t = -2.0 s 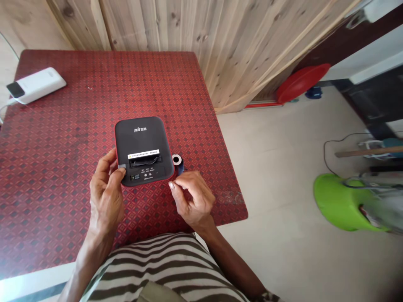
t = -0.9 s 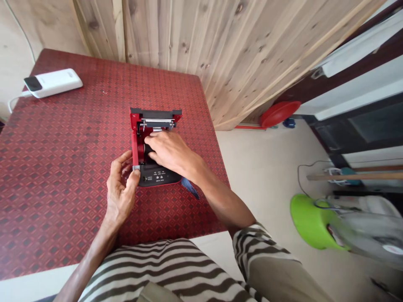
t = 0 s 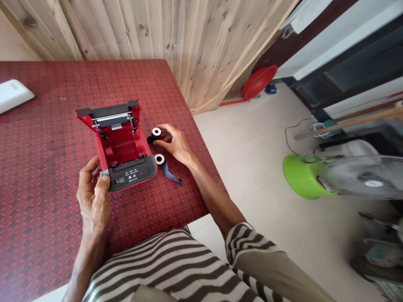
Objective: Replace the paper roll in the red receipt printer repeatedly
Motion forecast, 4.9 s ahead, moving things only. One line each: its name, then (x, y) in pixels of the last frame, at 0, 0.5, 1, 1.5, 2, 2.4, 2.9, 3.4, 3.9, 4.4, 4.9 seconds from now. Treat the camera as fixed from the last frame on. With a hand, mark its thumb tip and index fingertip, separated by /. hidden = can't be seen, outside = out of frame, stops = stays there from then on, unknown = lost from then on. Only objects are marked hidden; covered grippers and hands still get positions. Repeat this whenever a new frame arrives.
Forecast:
black paper roll with white end: (159, 160) (159, 160) (120, 152) (121, 155) (122, 155) (125, 162) hidden hidden hidden (127, 155) (122, 154)
left hand: (107, 173)/(100, 157) (107, 173)/(101, 158) (108, 173)/(104, 160) (108, 174)/(104, 160) (45, 119)/(70, 116) (97, 138)/(92, 130) (110, 159)/(104, 144) (102, 174)/(101, 158) (107, 173)/(104, 157) stops
right hand: (153, 142)/(155, 131) (160, 166)/(156, 157) (130, 150)/(124, 154) (129, 147)/(127, 154) (131, 168)/(129, 173) (138, 168)/(132, 173) (140, 165)/(133, 172) (161, 172)/(157, 156) (160, 178)/(153, 164) (164, 168)/(156, 161) (120, 148)/(120, 153)

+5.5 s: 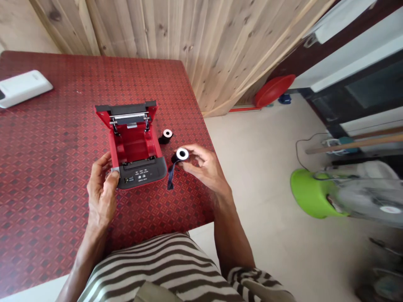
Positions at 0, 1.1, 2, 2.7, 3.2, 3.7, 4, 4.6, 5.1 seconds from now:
black paper roll with white end: (166, 136) (188, 145) (132, 152) (134, 153) hidden hidden hidden hidden hidden
black paper roll with white end: (181, 155) (169, 160) stops
left hand: (115, 169)/(112, 154) (116, 169)/(113, 155) (118, 170)/(114, 155) (87, 131)/(96, 123) (114, 142)/(105, 126) (122, 157)/(115, 138) (119, 159)/(112, 143) (116, 170)/(113, 152) (119, 168)/(114, 150)
right hand: (179, 163)/(178, 153) (182, 163)/(169, 139) (139, 145)/(134, 150) (140, 166)/(135, 173) (146, 176)/(139, 179) (151, 178)/(137, 180) (159, 169)/(148, 158) (169, 173)/(163, 162) (169, 173)/(163, 161)

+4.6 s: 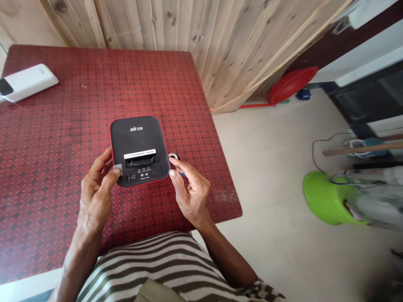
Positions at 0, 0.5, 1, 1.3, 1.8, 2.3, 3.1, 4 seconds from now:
black paper roll with white end: hidden hidden (138, 146) (134, 148) (153, 139) (169, 132) stops
black paper roll with white end: (173, 158) (173, 158) (173, 158) (173, 158) (173, 158) (173, 158) (183, 149) (134, 149)
right hand: (172, 172)/(166, 160) (172, 171)/(166, 159) (147, 148)/(140, 147) (133, 139)/(132, 145) (153, 147)/(150, 137) (164, 141)/(166, 130) (178, 159)/(174, 143) (140, 140)/(137, 146)

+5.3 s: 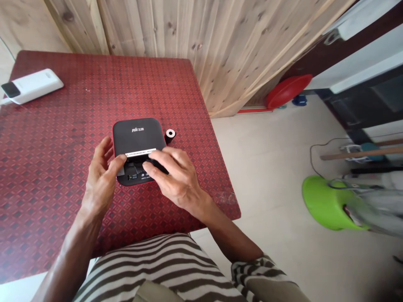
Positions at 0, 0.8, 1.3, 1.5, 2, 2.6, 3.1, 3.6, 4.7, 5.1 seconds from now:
black paper roll with white end: (170, 135) (170, 135) (170, 135) (170, 135) (170, 135) (170, 135) (170, 135) (170, 135) (143, 150) (141, 149)
black paper roll with white end: hidden hidden hidden hidden (142, 150) (139, 150) (159, 147) (172, 163) hidden hidden
left hand: (125, 154)/(114, 136) (115, 165)/(116, 149) (122, 164)/(120, 149) stops
right hand: (153, 166)/(143, 167) (174, 167)/(172, 150) (170, 174)/(167, 162) (169, 174)/(167, 161) (172, 172)/(168, 160) (138, 141)/(133, 144) (159, 154)/(150, 147) (171, 169)/(166, 160) (145, 152)/(137, 152) (139, 145)/(135, 151)

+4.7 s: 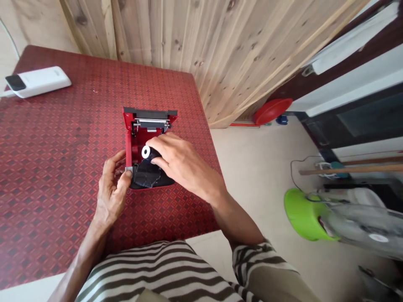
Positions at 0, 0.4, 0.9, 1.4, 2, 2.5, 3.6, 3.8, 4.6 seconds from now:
black paper roll with white end: (150, 154) (144, 152) (146, 154) (147, 154) hidden hidden (149, 153) (149, 153) (161, 152)
left hand: (130, 168)/(126, 152) (130, 168)/(127, 152) (130, 168)/(126, 152) (105, 122)/(110, 115) (134, 156)/(125, 138) (135, 157)/(127, 140) (130, 167)/(125, 150) stops
right hand: (154, 156)/(146, 155) (145, 148)/(140, 154) (144, 167)/(144, 169) (148, 165)/(145, 172) (160, 173)/(151, 176) (157, 173)/(155, 172) (181, 171)/(177, 165) (183, 164)/(178, 159) (158, 157)/(157, 148)

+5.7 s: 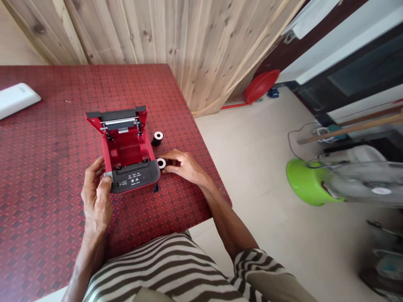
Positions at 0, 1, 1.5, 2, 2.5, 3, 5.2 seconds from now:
black paper roll with white end: (161, 164) (127, 157) (125, 156) (126, 156) (125, 152) hidden (128, 156)
left hand: (107, 174)/(104, 158) (108, 175)/(106, 160) (108, 176)/(106, 160) (72, 109)/(78, 103) (97, 105)/(101, 107) (117, 156)/(113, 144) unknown
right hand: (162, 168)/(154, 161) (131, 148)/(129, 155) (127, 175)/(127, 175) (131, 163)/(130, 170) (134, 153)/(128, 162) (138, 176)/(127, 178) (156, 172)/(153, 160)

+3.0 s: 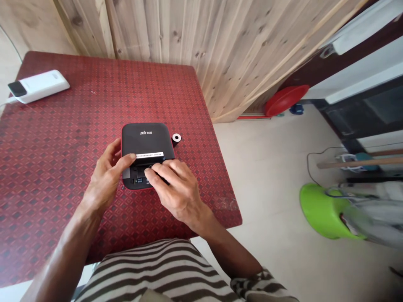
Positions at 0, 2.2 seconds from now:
right hand: (155, 174)/(143, 175) (173, 174)/(170, 161)

